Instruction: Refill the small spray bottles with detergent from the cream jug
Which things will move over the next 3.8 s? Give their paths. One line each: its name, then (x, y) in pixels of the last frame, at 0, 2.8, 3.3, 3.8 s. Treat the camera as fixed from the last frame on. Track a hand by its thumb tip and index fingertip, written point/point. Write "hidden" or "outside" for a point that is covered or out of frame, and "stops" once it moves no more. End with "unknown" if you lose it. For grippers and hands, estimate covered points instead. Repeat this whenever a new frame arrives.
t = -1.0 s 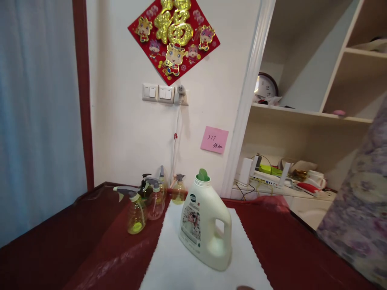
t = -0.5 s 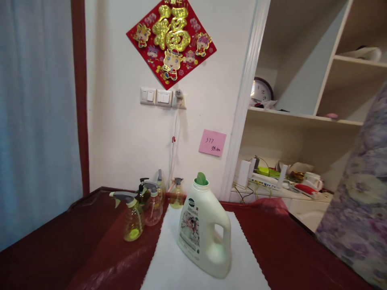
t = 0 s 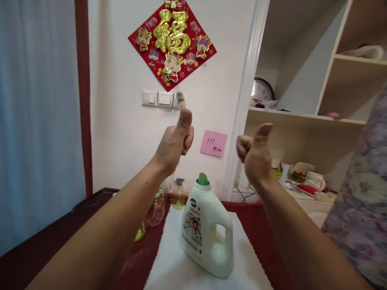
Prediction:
yellow-green ribbed spray bottle: (140, 232) (140, 232) (140, 232) (136, 222)

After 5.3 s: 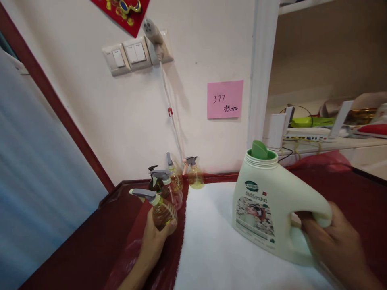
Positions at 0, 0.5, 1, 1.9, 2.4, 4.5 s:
yellow-green ribbed spray bottle: (163, 217) (164, 216) (164, 216) (164, 215) (165, 216) (218, 285)
grey and green trigger spray head with tube: (146, 196) (146, 195) (147, 195) (147, 195) (148, 191) (150, 241)
left hand: (173, 216)/(160, 204) (173, 217)/(161, 204) (173, 216)/(161, 204) (173, 216)/(161, 204) (174, 217)/(163, 203) (136, 251)/(144, 252)
right hand: (299, 209)/(303, 207) (299, 207)/(303, 207) (299, 206)/(302, 205) (298, 207)/(302, 204) (338, 217)/(359, 196) outside/(213, 249)

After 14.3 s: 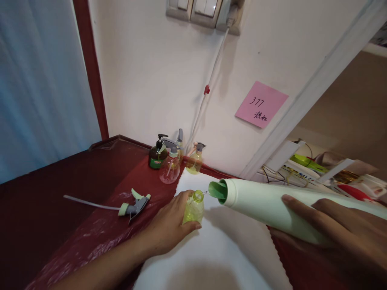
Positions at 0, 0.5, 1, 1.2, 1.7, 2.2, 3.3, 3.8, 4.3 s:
cream detergent jug: hidden hidden (284, 212) (283, 212) (260, 192) (239, 188) (253, 189) stops
grey and green trigger spray head with tube: (137, 206) (137, 206) (137, 206) (137, 206) (137, 206) (137, 206) (135, 206) (162, 128) (200, 148)
left hand: (197, 223)/(195, 196) (197, 222)/(195, 196) (197, 223)/(196, 196) (197, 222)/(196, 195) (196, 220)/(192, 193) (194, 218)/(190, 192) (120, 215)/(131, 212) (173, 152)/(162, 132) (207, 162)/(199, 151)

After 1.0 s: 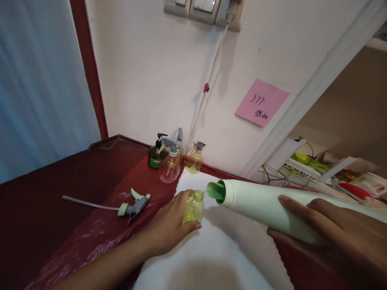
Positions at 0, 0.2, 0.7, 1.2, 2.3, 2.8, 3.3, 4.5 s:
cream detergent jug: (285, 211) (284, 211) (261, 191) (239, 188) (256, 188) stops
grey and green trigger spray head with tube: (136, 206) (136, 206) (136, 206) (136, 206) (135, 206) (159, 127) (199, 147) (202, 181)
left hand: (197, 222)/(196, 195) (197, 222)/(196, 195) (196, 220)/(192, 192) (194, 218)/(190, 192) (119, 215)/(131, 212) (171, 151)/(160, 131) (207, 162)/(199, 150) (206, 193)/(203, 185)
right hand: (280, 233)/(277, 206) (278, 233)/(276, 205) (279, 187)/(290, 178) (263, 184)/(267, 181) (187, 213)/(194, 191) (186, 213)/(194, 190) (185, 214)/(194, 189) (207, 206)/(217, 184)

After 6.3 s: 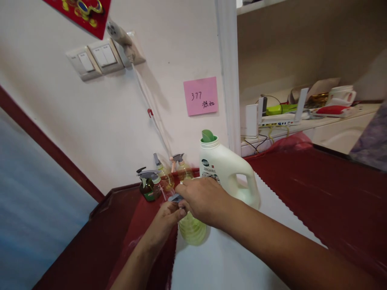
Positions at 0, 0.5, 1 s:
left hand: (188, 209)/(189, 214) (185, 208)/(185, 206) (194, 208)/(185, 203)

